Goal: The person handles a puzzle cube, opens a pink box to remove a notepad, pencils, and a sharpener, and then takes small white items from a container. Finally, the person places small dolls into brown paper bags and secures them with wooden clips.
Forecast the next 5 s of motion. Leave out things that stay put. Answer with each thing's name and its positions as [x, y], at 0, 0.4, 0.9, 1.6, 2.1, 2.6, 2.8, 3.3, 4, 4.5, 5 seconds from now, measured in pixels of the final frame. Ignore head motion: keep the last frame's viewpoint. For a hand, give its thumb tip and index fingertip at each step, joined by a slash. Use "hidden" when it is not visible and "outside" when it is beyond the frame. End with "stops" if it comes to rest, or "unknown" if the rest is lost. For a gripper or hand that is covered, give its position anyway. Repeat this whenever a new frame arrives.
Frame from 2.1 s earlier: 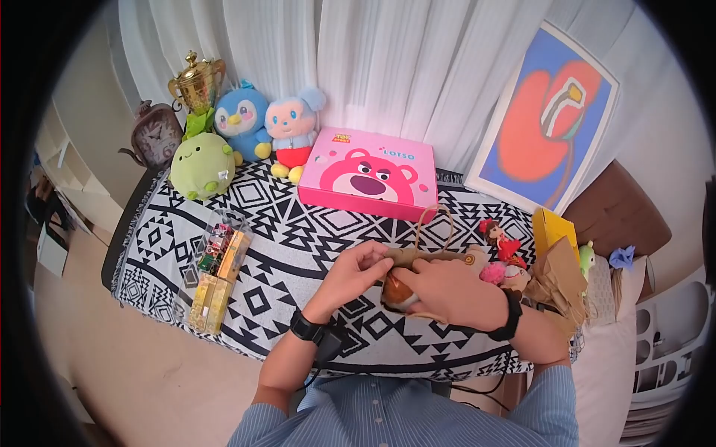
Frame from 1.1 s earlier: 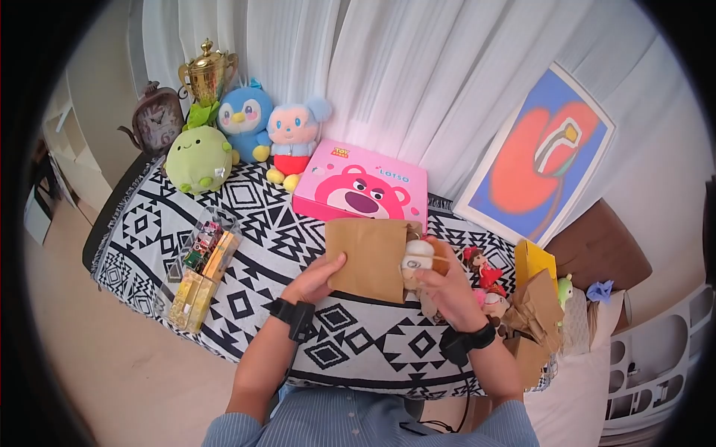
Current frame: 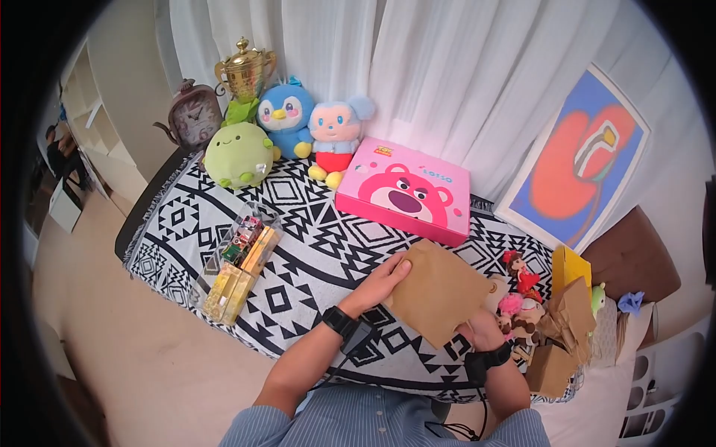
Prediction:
brown paper bag with handles: [436, 293] [441, 306] [440, 312] [415, 262] [438, 257] [423, 286] [423, 284] [421, 288] [422, 297] [422, 303] [429, 304]
wooden clip: [510, 339] [510, 339] [510, 339] [510, 339] [510, 339] [510, 339] [510, 339] [510, 339] [510, 339] [511, 353] [507, 354]
left hand: [412, 267]/[420, 258] [415, 269]/[423, 267] [428, 310]/[433, 278] [392, 263]/[405, 255] [419, 291]/[423, 264] [412, 276]/[402, 260] [404, 267]/[398, 265] [401, 263]/[387, 266] [391, 259]/[390, 276] [404, 269]/[396, 280] [421, 291]/[411, 285]
right hand: [454, 298]/[443, 287] [450, 287]/[437, 279] [440, 293]/[435, 277] [524, 281]/[522, 262] [449, 269]/[466, 253] [439, 279]/[447, 268] [444, 279]/[461, 264] [446, 281]/[453, 278] [452, 285]/[445, 284] [515, 356]/[518, 348] [512, 354]/[513, 351]

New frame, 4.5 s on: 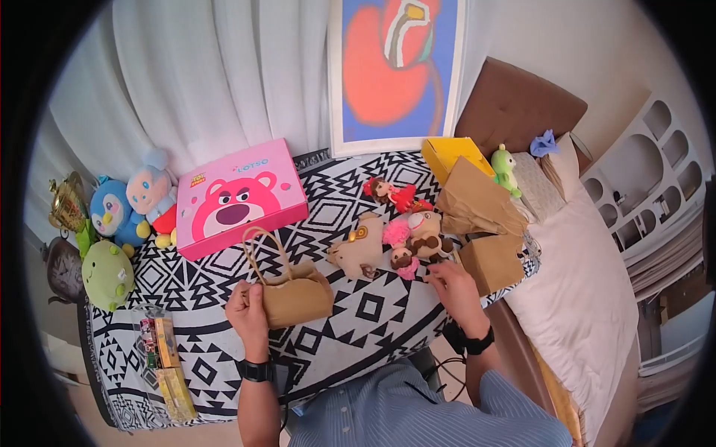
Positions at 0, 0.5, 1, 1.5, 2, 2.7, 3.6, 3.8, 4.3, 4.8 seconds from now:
wooden clip: [430, 278] [423, 284] [383, 284] [372, 285] [356, 277] [319, 283] [299, 292] [274, 278] [290, 277] [284, 256]
left hand: [253, 282]/[257, 296] [281, 291]/[272, 291] [280, 290]/[272, 289] [279, 288]/[271, 288] [279, 288]/[271, 287] [283, 296]/[277, 289] [296, 305]/[289, 297] [265, 288]/[262, 284] [288, 290]/[275, 274] [276, 285]/[269, 268]
right hand: [434, 281]/[432, 271] [424, 285]/[424, 280] [390, 272]/[378, 266] [366, 275]/[353, 272] [358, 292]/[351, 279] [333, 289]/[327, 275] [320, 298]/[295, 286] [308, 286]/[311, 237] [311, 286]/[314, 277] [311, 269]/[310, 256]

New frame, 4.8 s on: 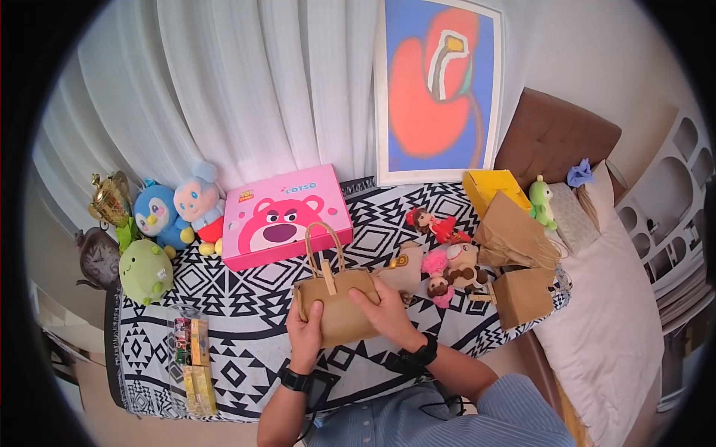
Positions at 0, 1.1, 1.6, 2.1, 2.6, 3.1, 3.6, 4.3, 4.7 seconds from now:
brown paper bag with handles: [339, 307] [387, 209] [375, 189] stops
wooden clip: [329, 277] [389, 184] [379, 165] [375, 169] stops
beige plush alpaca with gold bell: [401, 272] [401, 272] [401, 272] [401, 272] [401, 272] [387, 296] [328, 306] [331, 304] [337, 304]
left hand: [318, 302]/[313, 287] [291, 296]/[306, 291] [292, 294]/[305, 292] [291, 294]/[307, 293] [298, 292]/[311, 294] [328, 299]/[332, 297] [311, 297]/[304, 281] [316, 296]/[312, 283] [319, 295]/[315, 284]
right hand: [353, 291]/[353, 279] [411, 190]/[413, 194] [398, 175]/[398, 178] [395, 176]/[393, 176] [392, 228]/[402, 207] [379, 281]/[390, 265] [347, 291]/[339, 286] [386, 270]/[392, 256] [565, 287]/[565, 286]

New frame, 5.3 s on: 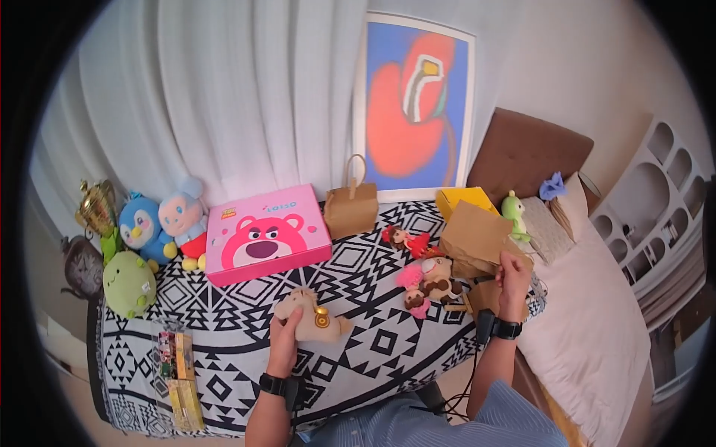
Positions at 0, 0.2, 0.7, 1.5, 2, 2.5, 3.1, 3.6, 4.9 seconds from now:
beige plush alpaca with gold bell: [312, 320] [313, 329] [313, 344] [320, 335] [353, 325] [336, 357] [328, 308] [299, 299] [311, 296]
brown paper bag with handles: [477, 234] [459, 219] [277, 285] [260, 307] [272, 310] [287, 309] [316, 317] [303, 317] [307, 314]
left hand: [298, 308]/[298, 298] [298, 309]/[303, 301] [282, 313]/[248, 299] [242, 311]/[225, 291] [247, 315]/[232, 300] [285, 323]/[273, 315] [288, 296]/[279, 293] [285, 300]/[266, 292] [320, 330]/[289, 287]
right hand: [505, 253]/[501, 256] [482, 248]/[481, 249] [312, 314]/[312, 310] [324, 356]/[324, 311] [357, 347]/[356, 308] [356, 378]/[331, 348] [358, 330]/[330, 315] [324, 313]/[298, 299] [325, 320]/[309, 280]

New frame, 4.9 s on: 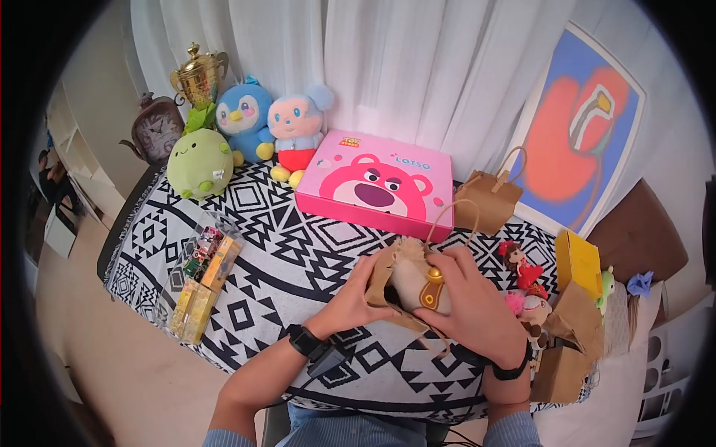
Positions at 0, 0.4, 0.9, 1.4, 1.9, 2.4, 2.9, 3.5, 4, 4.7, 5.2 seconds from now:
beige plush alpaca with gold bell: [421, 278] [448, 293] [423, 300] [418, 302] [419, 303] [404, 297] [405, 296] [406, 279] [413, 279] hidden hidden
brown paper bag with handles: [392, 291] [401, 293] [404, 294] [410, 307] [410, 307] [402, 302] [396, 310] [402, 279] [411, 291] [404, 315] [404, 321]
left hand: [398, 316]/[390, 252] [403, 323]/[399, 263] [403, 330]/[397, 260] [397, 326]/[398, 266] [396, 324]/[397, 265] [396, 320]/[392, 268] [394, 320]/[389, 268] [393, 298]/[373, 256] [397, 306]/[377, 281] [387, 292]/[383, 293] [389, 293]/[383, 268]
right hand: [422, 314]/[431, 260] [454, 319]/[457, 278] [429, 323]/[424, 286] [429, 315]/[428, 292] [435, 312]/[435, 297] [430, 316]/[426, 301] [430, 330]/[429, 313] [437, 291]/[449, 269] [430, 298]/[439, 289] [436, 300]/[431, 292] [430, 308]/[430, 291]

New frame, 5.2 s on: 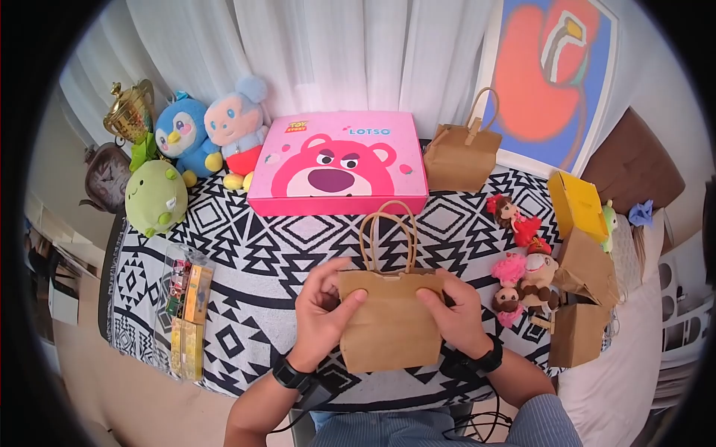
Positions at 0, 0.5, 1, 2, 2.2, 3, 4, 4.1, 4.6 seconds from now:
brown paper bag with handles: [389, 320] [398, 335] [389, 335] [384, 329] [381, 330] [378, 332] [378, 344] [379, 344] [389, 347]
wooden clip: [540, 323] [540, 323] [540, 323] [516, 331] [503, 326] [478, 316] [407, 333] [405, 333] [395, 344]
left hand: [364, 293]/[351, 265] [370, 308]/[372, 305] [345, 296]/[352, 301] [356, 301]/[357, 299] [355, 302]/[358, 297] [361, 311]/[364, 303] [375, 339]/[380, 323] [374, 338]/[381, 321] [381, 348]/[383, 334]
right hand: [417, 297]/[413, 278] [421, 297]/[412, 294] [429, 314]/[421, 302] [528, 327]/[512, 324] [507, 331]/[493, 323] [487, 328]/[488, 310] [434, 350]/[432, 334] [434, 350]/[429, 335] [436, 365]/[417, 345]

